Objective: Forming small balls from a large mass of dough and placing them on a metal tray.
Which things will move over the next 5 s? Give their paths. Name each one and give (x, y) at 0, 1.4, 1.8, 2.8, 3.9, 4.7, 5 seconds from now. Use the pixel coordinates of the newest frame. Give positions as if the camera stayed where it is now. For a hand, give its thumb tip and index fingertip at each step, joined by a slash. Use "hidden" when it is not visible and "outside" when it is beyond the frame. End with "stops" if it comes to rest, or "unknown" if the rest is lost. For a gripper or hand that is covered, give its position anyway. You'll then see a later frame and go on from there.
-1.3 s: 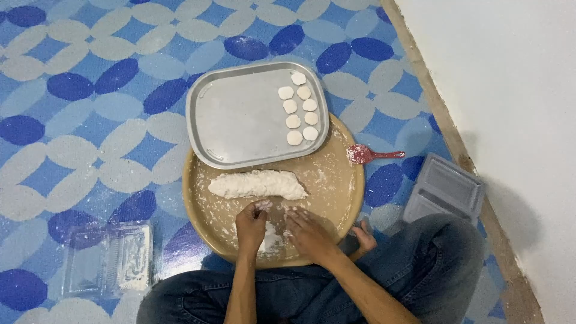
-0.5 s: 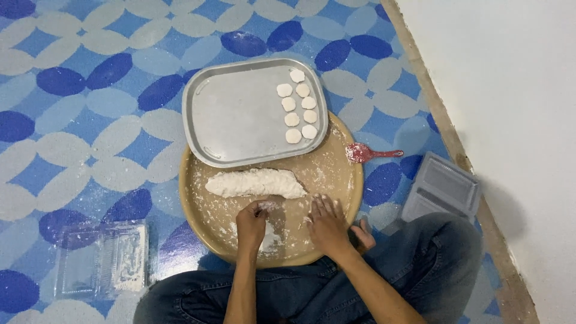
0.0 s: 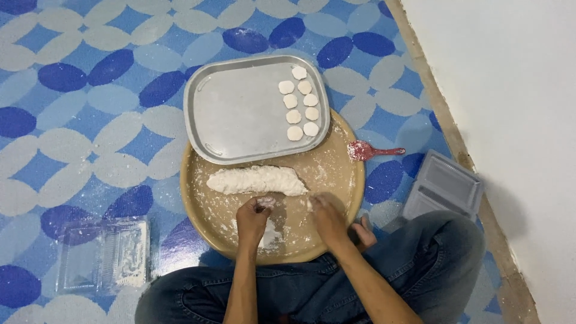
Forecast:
small white dough piece: hidden hidden (309, 217) (305, 223) (291, 219) (302, 217) (291, 214)
right hand: (313, 214)/(309, 197) (307, 210)/(310, 190) (319, 202)/(319, 182) (307, 216)/(309, 200) (290, 235)/(288, 224) (311, 227)/(301, 212) (300, 222)/(291, 212)

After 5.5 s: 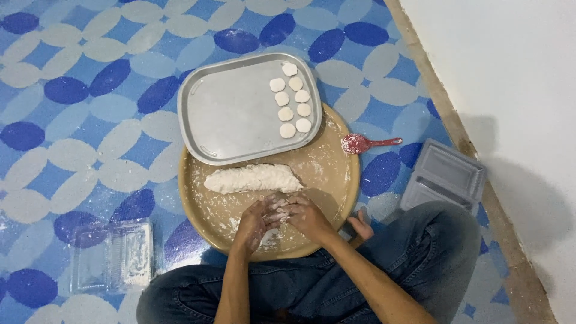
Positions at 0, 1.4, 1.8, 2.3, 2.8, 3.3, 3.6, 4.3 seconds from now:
small white dough piece: (282, 211) (291, 208) (291, 207) (291, 208) (291, 207) (292, 209) (292, 210) (291, 200)
left hand: (263, 200)/(275, 198) (278, 210)/(270, 195) (277, 210)/(273, 198) (278, 212)/(274, 199) (281, 212)/(279, 198) (293, 213)/(297, 210) (277, 207)/(280, 204) (278, 206)/(277, 199)
right hand: (288, 220)/(287, 206) (297, 200)/(296, 205) (300, 211)/(294, 212) (297, 207)/(298, 211) (300, 210)/(297, 194) (305, 198)/(302, 187) (294, 215)/(286, 206) (298, 207)/(295, 195)

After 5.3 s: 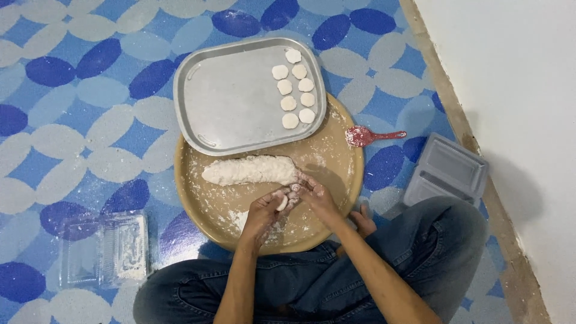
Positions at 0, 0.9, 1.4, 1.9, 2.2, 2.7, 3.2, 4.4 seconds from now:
left hand: (282, 195)/(287, 191) (289, 209)/(287, 190) (287, 200)/(289, 193) (277, 195)/(284, 200) (286, 199)/(287, 203) (286, 200)/(287, 197) (283, 198)/(287, 200) (299, 215)/(285, 181)
right hand: (298, 193)/(299, 175) (292, 201)/(294, 182) (293, 195)/(290, 181) (287, 208)/(289, 181) (284, 216)/(287, 184) (291, 202)/(289, 181) (289, 198)/(288, 182) (288, 204)/(289, 200)

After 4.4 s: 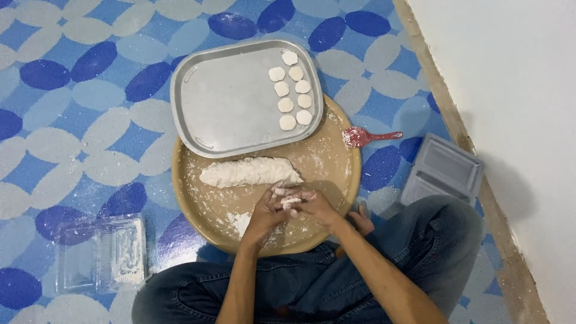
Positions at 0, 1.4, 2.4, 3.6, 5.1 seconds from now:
left hand: (298, 215)/(283, 181) (288, 201)/(279, 183) (285, 199)/(281, 190) (286, 200)/(283, 195) (278, 193)/(284, 191)
right hand: (287, 204)/(288, 200) (294, 203)/(293, 195) (292, 211)/(294, 191) (299, 195)/(300, 186) (300, 196)/(300, 186)

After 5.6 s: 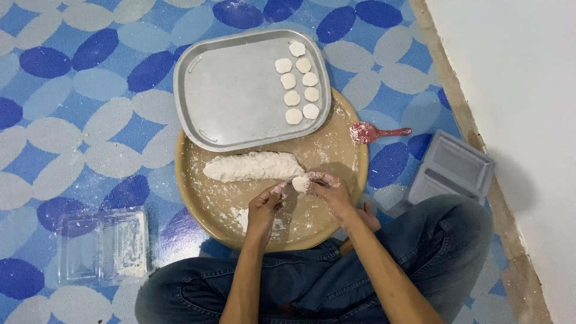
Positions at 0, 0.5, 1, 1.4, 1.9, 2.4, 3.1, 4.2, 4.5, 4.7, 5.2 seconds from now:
small white dough piece: (301, 184) (299, 185) (301, 186) (300, 186) (300, 185) (301, 184) (301, 185) (292, 197) stops
left hand: (279, 191)/(284, 185) (285, 194)/(288, 188) (284, 196)/(288, 191) (290, 193)/(292, 202) (285, 194)/(290, 192) (270, 186)/(282, 187) (279, 189)/(285, 184) (291, 196)/(291, 192) (286, 193)/(284, 188) (284, 190)/(282, 184) (294, 197)/(290, 189)
right hand: (308, 186)/(309, 178) (304, 189)/(306, 178) (306, 188)/(307, 178) (306, 188)/(307, 179) (306, 188)/(307, 179) (306, 188)/(307, 179) (306, 187)/(308, 178) (302, 196)/(304, 175) (293, 202)/(295, 184) (294, 202)/(293, 188) (303, 193)/(303, 186)

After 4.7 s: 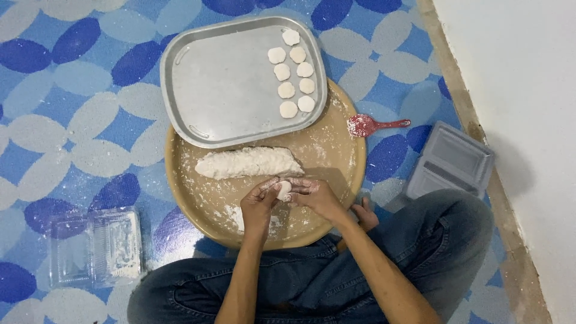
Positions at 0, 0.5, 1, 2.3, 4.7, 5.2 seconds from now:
small white dough piece: (284, 190) (288, 190) (277, 184) (283, 188) (273, 30) (273, 30)
left hand: (279, 186)/(276, 180) (289, 193)/(284, 185) (275, 185)/(265, 173) (282, 187)/(275, 179) (295, 188)/(295, 180) (292, 181)/(293, 177)
right hand: (289, 198)/(288, 183) (298, 189)/(298, 181) (293, 193)/(294, 181) (290, 191)/(291, 182) (291, 114)/(293, 94) (296, 89)/(295, 77)

